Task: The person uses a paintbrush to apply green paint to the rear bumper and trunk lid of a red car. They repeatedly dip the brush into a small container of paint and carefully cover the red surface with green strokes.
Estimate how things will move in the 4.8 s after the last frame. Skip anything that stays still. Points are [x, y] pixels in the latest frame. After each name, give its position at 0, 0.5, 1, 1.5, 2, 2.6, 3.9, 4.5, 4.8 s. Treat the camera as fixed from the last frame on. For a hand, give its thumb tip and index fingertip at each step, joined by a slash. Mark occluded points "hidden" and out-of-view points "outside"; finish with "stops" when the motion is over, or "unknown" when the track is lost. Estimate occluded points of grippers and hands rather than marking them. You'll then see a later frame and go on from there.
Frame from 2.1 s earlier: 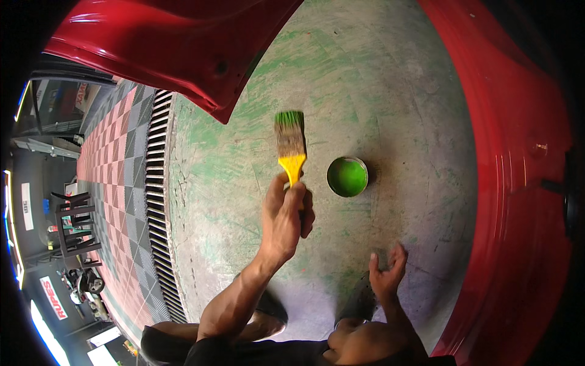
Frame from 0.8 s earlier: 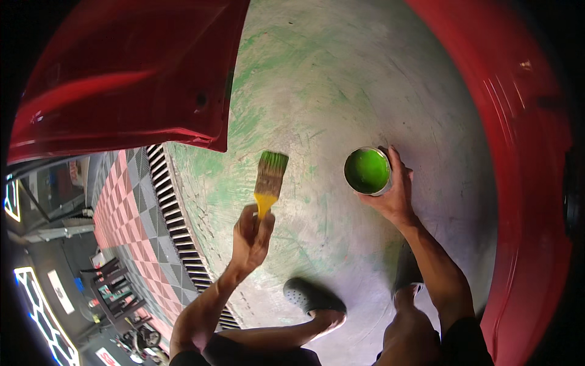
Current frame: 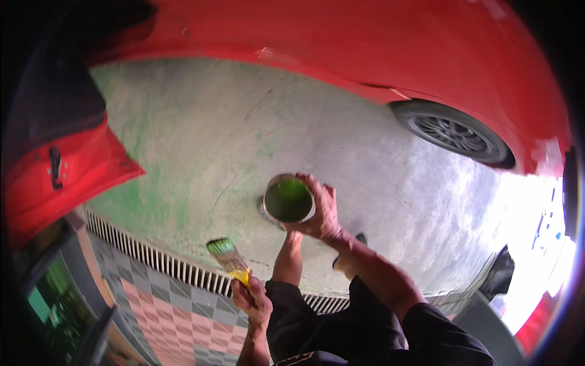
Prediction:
yellow-handled paintbrush: [236, 268] [416, 304] [485, 304] [533, 257] [547, 211] [529, 165] [494, 131] [511, 156] [517, 177]
small can of green paint: [289, 199] [435, 278] [474, 302] [509, 274] [538, 218] [525, 145] [497, 131] stops
left hand: [252, 278]/[249, 274] [415, 316]/[407, 312] [483, 311]/[483, 307] [532, 264]/[530, 261] [546, 216]/[545, 212] [532, 169]/[529, 171] [497, 135]/[493, 134] [514, 161]/[511, 158] [519, 181]/[518, 178]
right hand: [289, 222]/[308, 176] [420, 289]/[450, 272] [468, 302]/[479, 306] [506, 274]/[511, 279] [535, 220]/[543, 218] [525, 152]/[529, 137] [513, 145]/[513, 135] [534, 139]/[534, 137] [545, 120]/[544, 124]

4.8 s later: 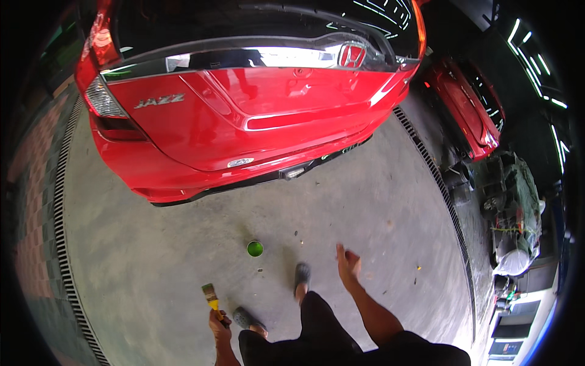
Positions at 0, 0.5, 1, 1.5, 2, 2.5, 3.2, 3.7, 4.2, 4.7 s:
yellow-handled paintbrush: [213, 301] [208, 351] [257, 362] outside outside outside [318, 331] [316, 331] [312, 337] [311, 336]
red car trunk lid: [265, 96] [263, 103] [270, 99] [302, 104] [332, 125] [324, 120] [338, 143] [338, 141] stops
left hand: [212, 309]/[217, 307] [213, 351]/[211, 347] [267, 365]/[261, 360] outside outside outside [341, 343]/[319, 344] [336, 340]/[319, 342] [330, 344]/[315, 346] [329, 343]/[314, 346]
right hand: [340, 246]/[341, 259] [377, 62]/[343, 62] [371, 52]/[341, 55] [446, 38]/[398, 31] [443, 195]/[417, 209] [440, 180]/[412, 189] [451, 188]/[423, 202] stops

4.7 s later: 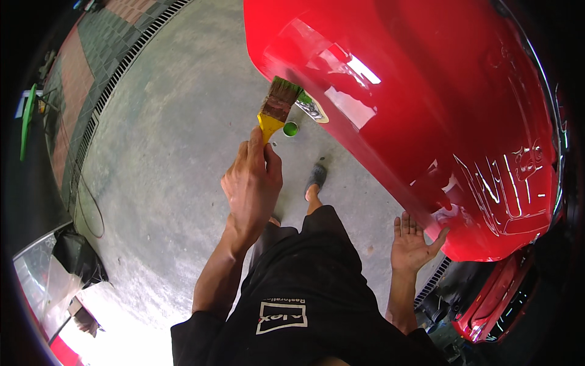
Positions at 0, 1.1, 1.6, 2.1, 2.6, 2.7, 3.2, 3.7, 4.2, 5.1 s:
yellow-handled paintbrush: [271, 119] [280, 125] [292, 136] [288, 127] [294, 135] [299, 138] [298, 144] [300, 147] [295, 147] [282, 135]
left hand: [267, 145]/[261, 127] [272, 153]/[265, 132] [287, 164]/[280, 143] [280, 153]/[274, 135] [289, 163]/[284, 144] [290, 166]/[285, 146] [289, 172]/[286, 152] [288, 176]/[285, 155] [282, 175]/[280, 154] [271, 166]/[269, 145]

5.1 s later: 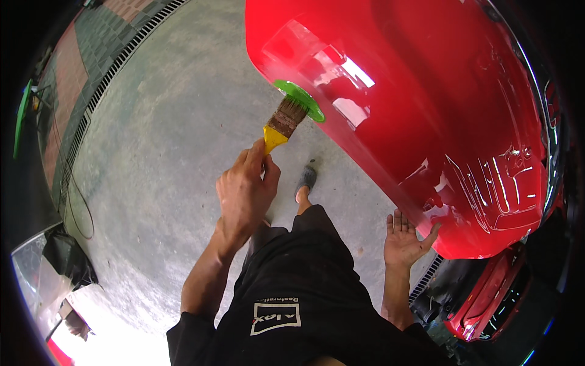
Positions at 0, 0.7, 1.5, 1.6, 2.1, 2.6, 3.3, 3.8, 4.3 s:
yellow-handled paintbrush: [277, 133] [258, 121] [280, 138] [276, 140] [276, 144] [292, 142] [282, 144] [278, 150] [289, 150]
left hand: [266, 163]/[264, 142] [246, 145]/[249, 135] [263, 163]/[265, 143] [264, 165]/[266, 145] [265, 168]/[265, 148] [278, 168]/[277, 148] [272, 172]/[268, 152] [271, 176]/[269, 157] [276, 176]/[275, 157]

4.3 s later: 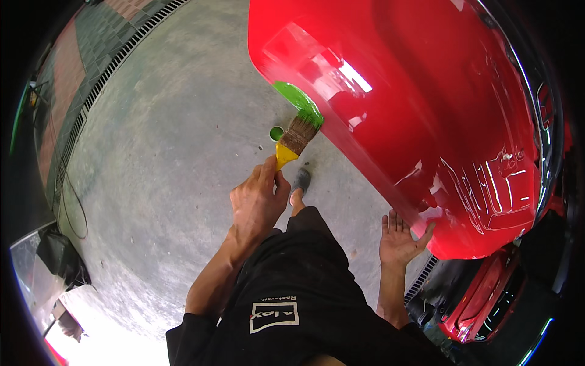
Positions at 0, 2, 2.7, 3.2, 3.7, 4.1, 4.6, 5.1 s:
yellow-handled paintbrush: [288, 150] [280, 139] [259, 155] [255, 167] [283, 136] [282, 134] [283, 141] [278, 141]
red car trunk lid: [417, 117] hidden [432, 88] [417, 114] [408, 117] stops
left hand: [275, 176]/[275, 157] [283, 144]/[281, 145] [256, 167]/[262, 164] [234, 188]/[235, 171] [258, 154]/[265, 139] [257, 154]/[264, 140] [257, 157]/[265, 142] [253, 159]/[261, 143]
right hand: [435, 225]/[407, 213] [391, 201]/[382, 199] [427, 236]/[408, 217] [433, 233]/[407, 212] stops

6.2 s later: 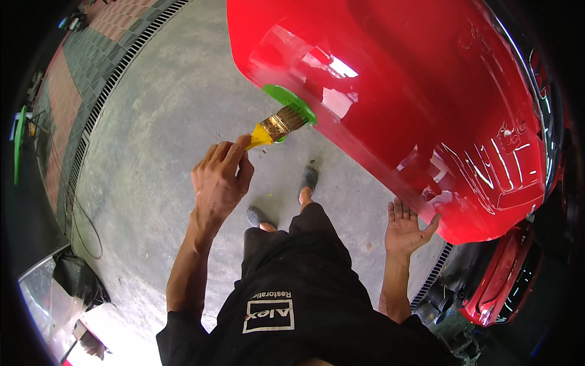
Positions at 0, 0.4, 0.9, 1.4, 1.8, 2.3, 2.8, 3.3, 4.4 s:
yellow-handled paintbrush: [264, 133] [261, 135] [259, 129] [275, 145] [221, 166] [198, 166] hidden hidden hidden
left hand: [242, 153]/[248, 137] [241, 157]/[245, 141] [240, 154]/[244, 138] [252, 167]/[257, 152] [213, 190]/[212, 177] [202, 198]/[194, 177] unknown
right hand: [442, 217]/[413, 199] [443, 218]/[415, 199] [443, 221]/[415, 203] [440, 215]/[411, 197] [440, 221]/[418, 204] [521, 319]/[535, 288] unknown

